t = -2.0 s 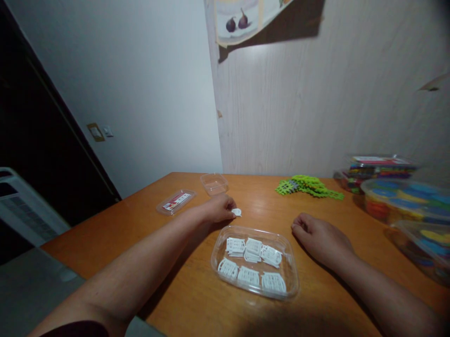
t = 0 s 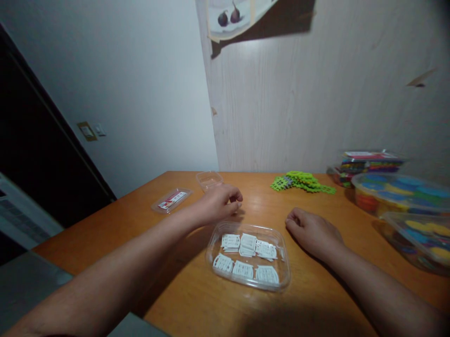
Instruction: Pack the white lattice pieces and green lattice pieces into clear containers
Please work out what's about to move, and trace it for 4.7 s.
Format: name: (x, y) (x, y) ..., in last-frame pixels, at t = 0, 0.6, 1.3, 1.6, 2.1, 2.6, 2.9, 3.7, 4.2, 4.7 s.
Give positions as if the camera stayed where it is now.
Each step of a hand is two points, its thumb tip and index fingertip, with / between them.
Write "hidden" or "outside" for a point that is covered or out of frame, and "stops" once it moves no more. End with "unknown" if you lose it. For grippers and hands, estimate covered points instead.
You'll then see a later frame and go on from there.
white lattice piece: hidden (232, 209) (231, 210) (231, 204) (265, 239) (268, 247) stops
left hand: (240, 205)/(240, 205) (229, 215)/(230, 213) (229, 216)/(229, 212) (231, 210)/(228, 209) (265, 252)/(262, 237) (270, 251)/(270, 229) (272, 262)/(281, 226) (270, 258)/(278, 229) (232, 208)/(229, 206) (228, 216)/(229, 213)

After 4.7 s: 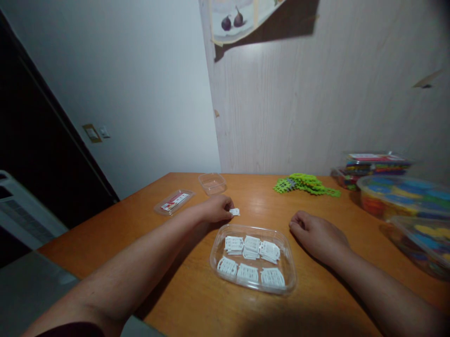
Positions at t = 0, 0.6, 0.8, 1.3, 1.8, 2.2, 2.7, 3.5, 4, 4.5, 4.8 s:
white lattice piece: (234, 212) (233, 206) (244, 205) (270, 249) (269, 249) (269, 249) (269, 249) hidden hidden hidden hidden
white lattice piece: hidden hidden hidden hidden (235, 212) (234, 212) (235, 204) (270, 248) stops
left hand: (231, 219)/(232, 215) (231, 211)/(230, 210) (241, 211)/(241, 206) (268, 256)/(269, 241) (234, 201)/(236, 201) (233, 219)/(232, 217) (234, 210)/(233, 208) (271, 255)/(271, 241) (231, 207)/(230, 208) (231, 218)/(231, 215) (230, 212)/(228, 213)

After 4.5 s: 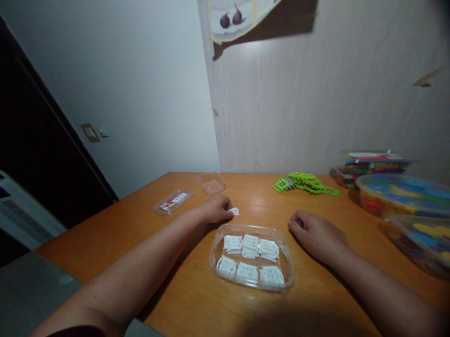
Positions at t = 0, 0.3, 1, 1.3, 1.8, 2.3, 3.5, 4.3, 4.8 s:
white lattice piece: (233, 211) (229, 206) (236, 238) (234, 242) (234, 242) (234, 242) hidden hidden hidden
white lattice piece: hidden (234, 212) (234, 212) (234, 212) (235, 211) (234, 204) (260, 237) hidden hidden
left hand: (230, 217)/(230, 215) (229, 212)/(227, 212) (232, 246)/(233, 236) (228, 215)/(229, 216) (232, 217)/(231, 213) (229, 207)/(227, 206) (258, 233)/(253, 219) (210, 226)/(208, 227) (206, 224)/(206, 226)
right hand: (293, 222)/(295, 228) (293, 222)/(295, 228) (293, 222)/(295, 228) (293, 222)/(295, 228) (293, 222)/(296, 228) (293, 222)/(295, 228) (270, 244)/(259, 230) (281, 235)/(274, 233) (275, 235)/(270, 236)

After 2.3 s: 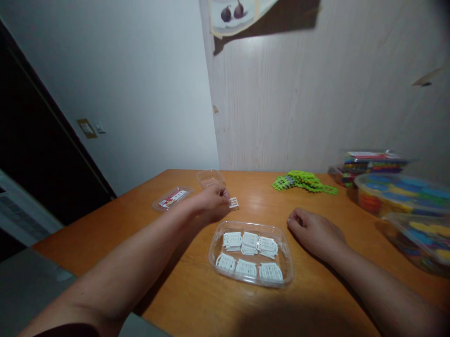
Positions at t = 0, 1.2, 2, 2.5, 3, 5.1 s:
white lattice piece: (233, 202) (260, 234) hidden hidden hidden hidden
left hand: (229, 205)/(227, 204) (257, 230)/(253, 216) (209, 223)/(207, 224) (205, 221)/(205, 223) (191, 220)/(192, 220) (219, 289)/(233, 213)
right hand: (291, 219)/(294, 226) (269, 242)/(259, 227) (280, 232)/(273, 231) (274, 233)/(269, 233) unknown

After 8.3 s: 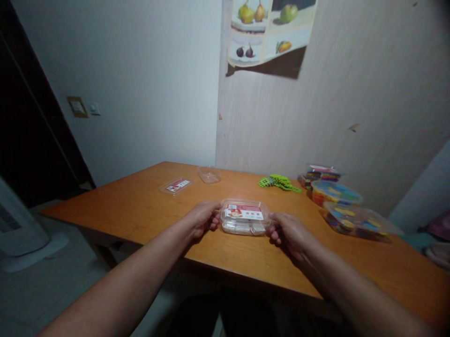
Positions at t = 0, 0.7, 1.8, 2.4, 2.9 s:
right hand: (269, 217)/(270, 223) (268, 223)/(271, 224) (228, 198)/(234, 207) (227, 198)/(232, 205) (273, 210)/(274, 213)

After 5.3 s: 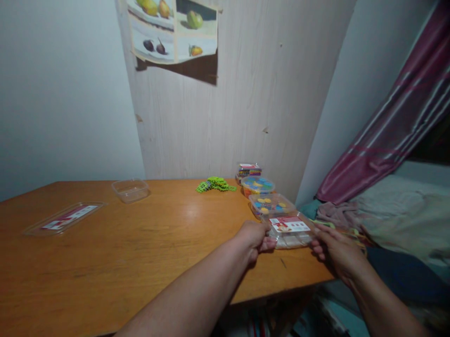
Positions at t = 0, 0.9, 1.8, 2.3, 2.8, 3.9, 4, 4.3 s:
left hand: (273, 229)/(275, 230) (270, 225)/(272, 226) (271, 222)/(272, 225) (259, 224)/(258, 228) (228, 236)/(225, 239) (133, 208)/(124, 221) stops

